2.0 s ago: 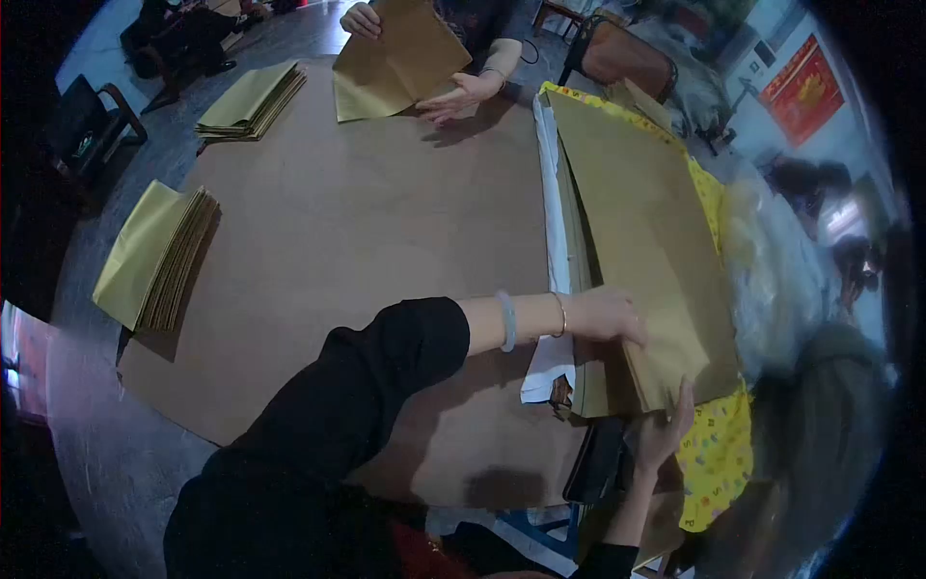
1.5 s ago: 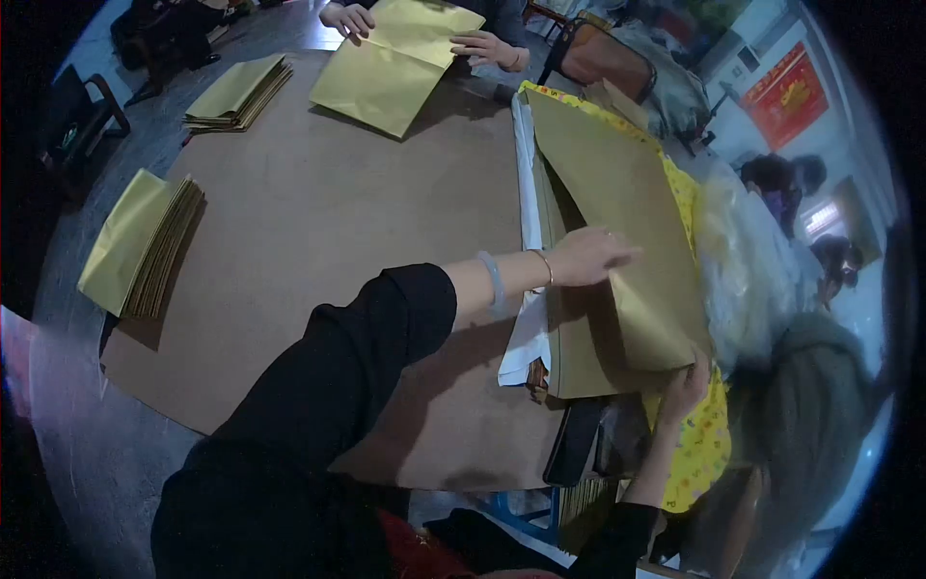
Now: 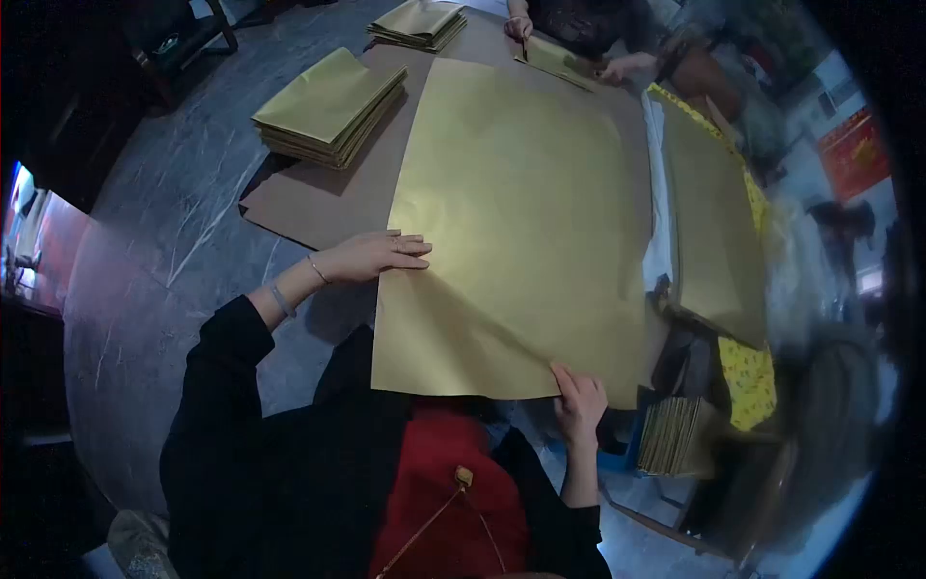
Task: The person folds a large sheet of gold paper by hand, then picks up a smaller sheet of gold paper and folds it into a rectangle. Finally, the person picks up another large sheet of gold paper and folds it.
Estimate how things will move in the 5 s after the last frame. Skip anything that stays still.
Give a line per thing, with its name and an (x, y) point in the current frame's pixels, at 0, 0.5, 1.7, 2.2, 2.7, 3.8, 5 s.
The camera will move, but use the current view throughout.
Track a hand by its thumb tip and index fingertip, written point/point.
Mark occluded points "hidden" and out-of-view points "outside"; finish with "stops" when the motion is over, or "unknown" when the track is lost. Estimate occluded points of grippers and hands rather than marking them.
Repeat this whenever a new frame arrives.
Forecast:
large gold paper sheet: (514, 232) (499, 196) (494, 174) (497, 178) (497, 169) (486, 161) (488, 161)
left hand: (401, 271)/(426, 264) (414, 223)/(407, 237) (415, 174)/(417, 173) (448, 156)/(451, 166) (450, 157)/(453, 165) (451, 163)/(452, 170) (447, 158)/(453, 162)
right hand: (562, 393)/(555, 365) (593, 288)/(600, 273) (483, 171)/(485, 170) (484, 169)/(487, 165) (479, 165)/(482, 152) (468, 160)/(471, 156) (465, 161)/(469, 159)

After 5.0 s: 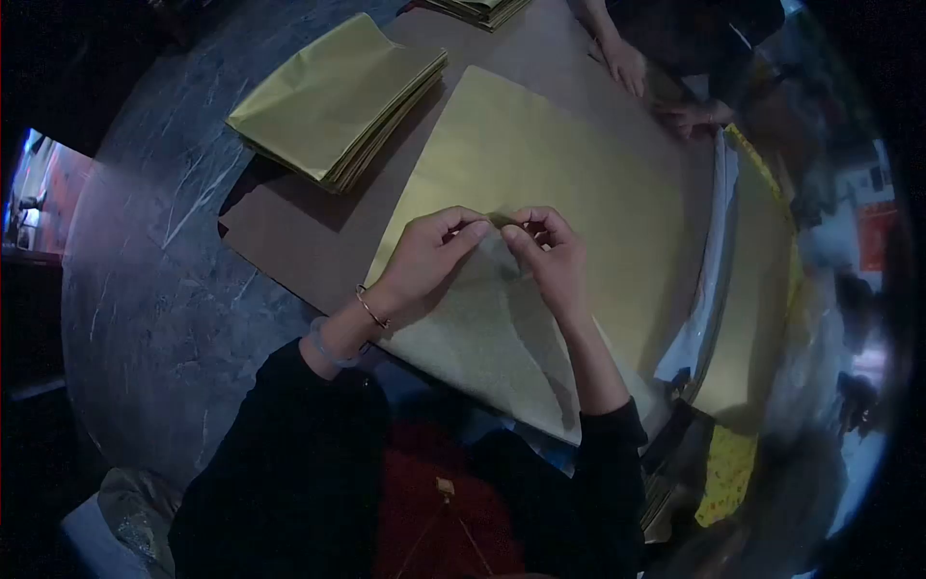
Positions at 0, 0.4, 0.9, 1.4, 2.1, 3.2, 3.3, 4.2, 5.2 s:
large gold paper sheet: (538, 239) (540, 241) (536, 237) (535, 239) (533, 239) (541, 244) (541, 243) (590, 257) (588, 270)
left hand: (483, 227)/(491, 227) (481, 234)/(484, 230) (485, 231)/(485, 228) (489, 232)/(487, 226) (486, 235)/(484, 229) (492, 242)/(487, 234) (489, 243)/(485, 234) (499, 286)/(503, 272) (429, 184)/(430, 190)
right hand: (507, 231)/(513, 224) (511, 228)/(513, 224) (510, 226)/(510, 225) (507, 227)/(511, 226) (507, 227)/(508, 223) (512, 230)/(513, 225) (511, 229)/(512, 224) (531, 274)/(538, 264) (670, 364)/(674, 354)

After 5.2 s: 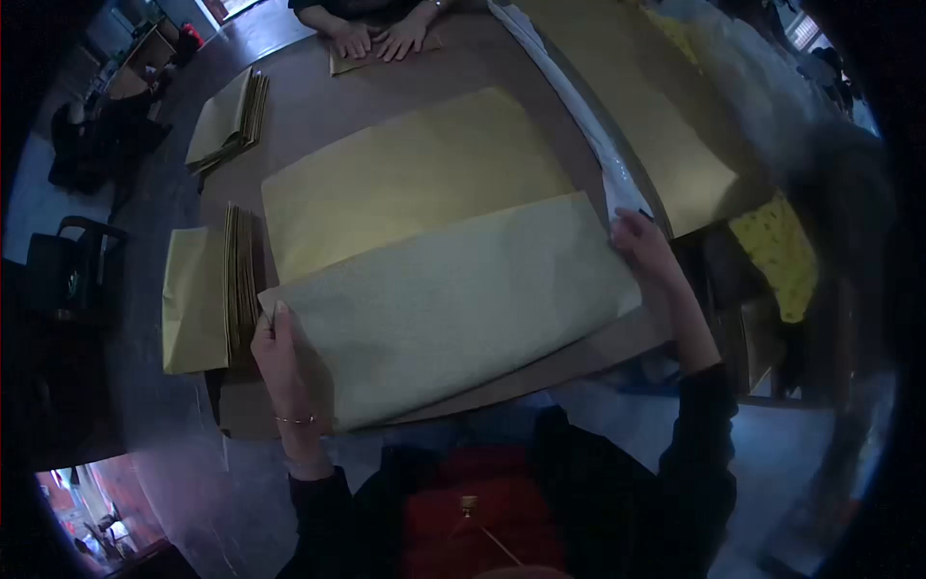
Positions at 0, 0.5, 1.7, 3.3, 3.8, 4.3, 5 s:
large gold paper sheet: (441, 243) (406, 236) (397, 235) (344, 505) hidden hidden (402, 254)
left hand: (280, 307)/(290, 307) (270, 313)/(282, 309) (256, 316)/(265, 309) unknown
right hand: (614, 227)/(615, 213) (591, 202)/(600, 184) (551, 157)/(544, 143) unknown

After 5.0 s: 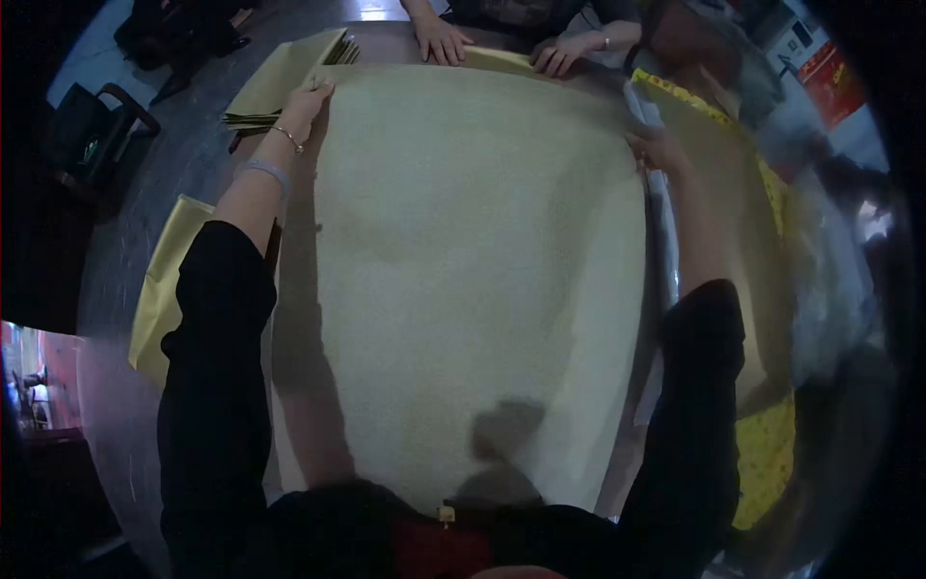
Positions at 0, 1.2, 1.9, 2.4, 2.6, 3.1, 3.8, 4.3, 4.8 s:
large gold paper sheet: (470, 275) (471, 251) (509, 278) (510, 298) (522, 315) (532, 326) (515, 330) stops
left hand: (332, 83)/(334, 92) (349, 66)/(350, 77) (354, 207)/(371, 193) (364, 358)/(374, 351) (369, 380)/(382, 373) (364, 377)/(378, 372) (369, 384)/(381, 378) stops
right hand: (626, 139)/(633, 151) (638, 143)/(638, 142) (697, 273)/(693, 261) (661, 360)/(662, 348) (659, 377)/(659, 364) (643, 390)/(645, 370) (638, 381)/(639, 373) stops

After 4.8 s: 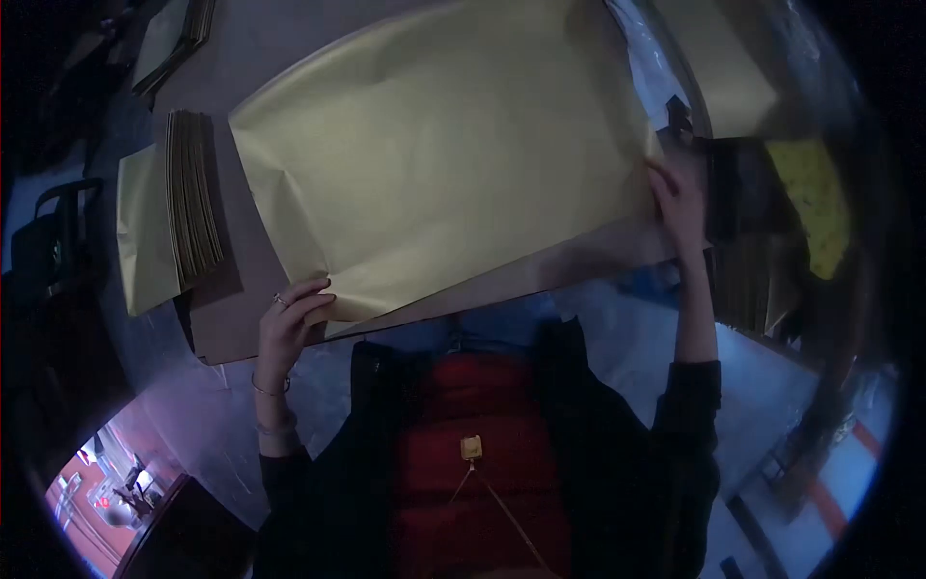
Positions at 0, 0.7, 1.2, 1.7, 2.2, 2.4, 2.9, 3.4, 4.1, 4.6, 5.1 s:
large gold paper sheet: (449, 156) (439, 153) (442, 153) (429, 159) (441, 159) (449, 160) (480, 154) (459, 146) (387, 158) (395, 146) (424, 158)
left hand: (320, 311)/(328, 295) (308, 320)/(324, 305) (364, 353)/(375, 345) (453, 293)/(444, 253) (452, 287)/(454, 263) (453, 286)/(457, 264) (452, 284)/(456, 265) (454, 283)/(459, 264) (451, 287)/(450, 266) stops
right hand: (654, 173)/(650, 160) (653, 173)/(650, 157) (654, 170)/(651, 151) (655, 171)/(652, 152) (653, 173)/(648, 155) (655, 173)/(650, 153) (681, 173)/(679, 157) (641, 206)/(638, 191) (508, 271)/(497, 256) (506, 265)/(496, 251) (515, 275)/(500, 262)

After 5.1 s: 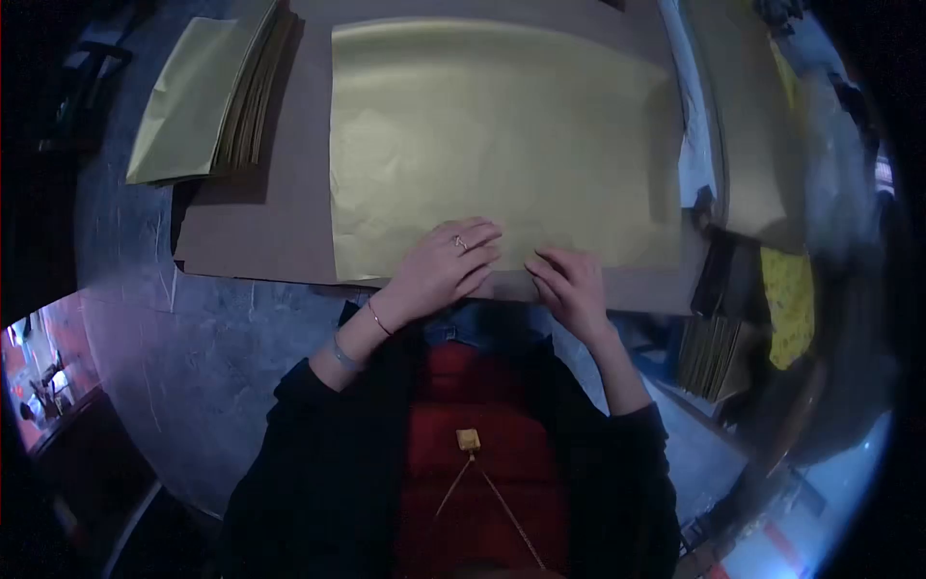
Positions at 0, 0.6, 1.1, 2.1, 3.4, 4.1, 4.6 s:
large gold paper sheet: (506, 152) (505, 153) (496, 143) (494, 138) (503, 143) (512, 144) (528, 164)
left hand: (487, 270)/(496, 252) (512, 319)/(535, 302) (513, 296)/(528, 270) (512, 290)/(530, 266) (504, 290)/(534, 264) (508, 292)/(535, 268) (511, 286)/(539, 263)
right hand: (539, 283)/(535, 267) (541, 283)/(532, 264) (545, 270)/(536, 254) (537, 61)/(535, 50) (532, 57)/(532, 33) (571, 130)/(574, 94) (684, 243)/(695, 236)

